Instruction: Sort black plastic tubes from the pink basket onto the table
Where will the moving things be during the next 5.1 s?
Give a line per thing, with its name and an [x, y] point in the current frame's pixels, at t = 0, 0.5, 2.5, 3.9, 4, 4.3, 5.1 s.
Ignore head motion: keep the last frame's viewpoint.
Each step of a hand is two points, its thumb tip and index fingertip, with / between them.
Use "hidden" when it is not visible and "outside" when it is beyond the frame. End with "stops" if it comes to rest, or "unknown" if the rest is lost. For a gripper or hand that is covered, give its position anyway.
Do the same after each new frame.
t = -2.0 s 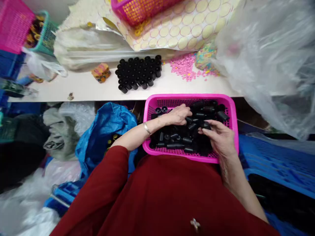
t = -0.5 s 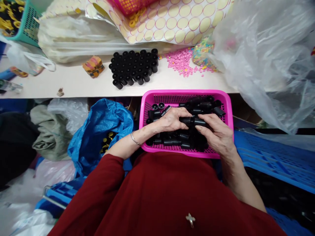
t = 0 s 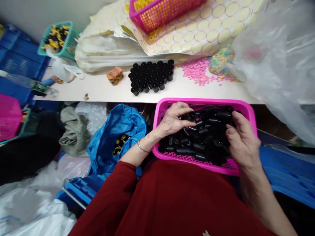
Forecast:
black plastic tube: hidden hidden [250, 140] [205, 134] [205, 134] [203, 133] [147, 99]
right hand: [222, 131]/[227, 113] [212, 133]/[212, 132] [232, 141]/[233, 128] [199, 136]/[200, 130] [199, 136]/[200, 130] [198, 135]/[200, 129] [188, 131]/[185, 129]

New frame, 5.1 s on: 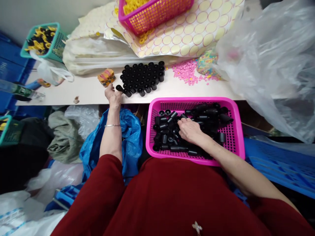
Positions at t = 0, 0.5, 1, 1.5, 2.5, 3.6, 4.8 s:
black plastic tube: [139, 99] [120, 88] stops
black plastic tube: hidden hidden [193, 122] [195, 125] [198, 125] [132, 99] hidden
narrow black plastic tube: hidden hidden hidden [179, 127] [186, 125] hidden hidden
right hand: [181, 129]/[178, 127] [185, 136]/[179, 132] [196, 122]/[195, 117] [198, 125]/[196, 121] [196, 127]/[197, 120] [189, 125]/[190, 126] [209, 135]/[216, 126]

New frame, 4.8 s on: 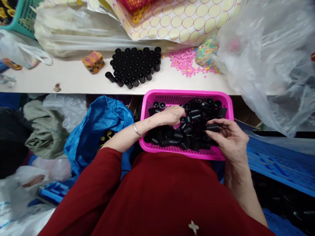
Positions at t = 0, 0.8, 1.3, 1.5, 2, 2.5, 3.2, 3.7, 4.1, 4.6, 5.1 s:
black plastic tube: [213, 127] [209, 126] [202, 124] [204, 123] [196, 122] hidden hidden hidden hidden hidden hidden
narrow black plastic tube: hidden [187, 119] [186, 125] [174, 114] hidden hidden hidden hidden hidden hidden hidden
black plastic tube: hidden hidden hidden hidden hidden hidden [200, 118] [191, 118] [181, 113] [114, 90] [111, 80]
right hand: [204, 129]/[211, 121] [207, 129]/[209, 120] [200, 126]/[204, 118] [197, 126]/[203, 118] [193, 123]/[192, 120] [184, 121]/[183, 119] [193, 122]/[193, 114] [190, 121]/[187, 109] [205, 115]/[189, 101] [195, 115]/[196, 114] [185, 121]/[186, 111]

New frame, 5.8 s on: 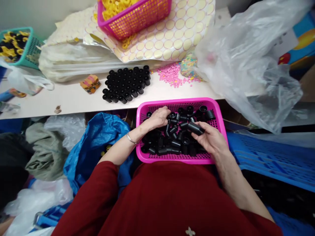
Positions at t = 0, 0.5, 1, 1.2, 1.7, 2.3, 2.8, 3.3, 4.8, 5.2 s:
black plastic tube: [195, 128] [200, 128] [211, 117] [203, 122] [196, 125] [191, 124] [189, 124] [190, 123] [113, 102] hidden
narrow black plastic tube: hidden [170, 115] [165, 109] [169, 115] [178, 121] hidden hidden hidden hidden hidden
left hand: [163, 119]/[168, 119] [172, 120]/[172, 116] [170, 113]/[167, 109] [173, 118]/[170, 117] [181, 126]/[182, 121] [164, 123]/[168, 121] [168, 120]/[169, 118] [180, 126]/[182, 124] [119, 100]/[116, 102] [142, 119]/[139, 116]
right hand: [199, 120]/[196, 123] [195, 131]/[198, 125] [207, 119]/[212, 113] [200, 122]/[203, 118] [194, 126]/[196, 121] [189, 125]/[191, 120] [187, 125]/[189, 122] [188, 124]/[192, 121] [179, 119]/[176, 118] [172, 120]/[172, 122]

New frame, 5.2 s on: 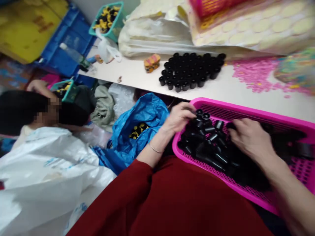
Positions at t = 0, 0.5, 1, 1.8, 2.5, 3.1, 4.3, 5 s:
black plastic tube: hidden [237, 132] [263, 136] [246, 140] [242, 139] [221, 136] [156, 75] [157, 74]
narrow black plastic tube: hidden [217, 133] [223, 140] [221, 140] [221, 139] hidden hidden hidden
black plastic tube: hidden hidden hidden hidden hidden hidden [234, 126] [273, 153]
left hand: [195, 113]/[191, 109] [227, 144]/[225, 135] [232, 151]/[233, 142] [226, 150]/[233, 142] [226, 148]/[236, 140] [226, 147]/[225, 134] [159, 75]/[155, 72] [218, 128]/[224, 131]
right hand: [226, 128]/[224, 130] [233, 135]/[240, 125] [255, 136]/[260, 128] [242, 141]/[241, 135] [237, 142]/[236, 135] [228, 143]/[223, 122] [227, 126]/[233, 119] [282, 158]/[279, 150]

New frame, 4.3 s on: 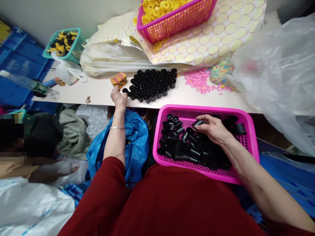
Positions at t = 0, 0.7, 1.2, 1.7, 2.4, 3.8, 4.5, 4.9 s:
black plastic tube: [198, 123] [225, 139] [234, 140] [224, 138] [137, 102] hidden hidden hidden
left hand: [129, 91]/[124, 89] [189, 128]/[194, 129] [217, 143]/[213, 132] [218, 141]/[215, 132] [142, 103]/[139, 98] unknown
right hand: [193, 125]/[196, 118] [230, 141]/[228, 135] [230, 142]/[230, 133] [221, 142]/[220, 134] [222, 133]/[224, 132] [222, 131]/[220, 127] [203, 136]/[203, 138] [220, 130]/[223, 125]

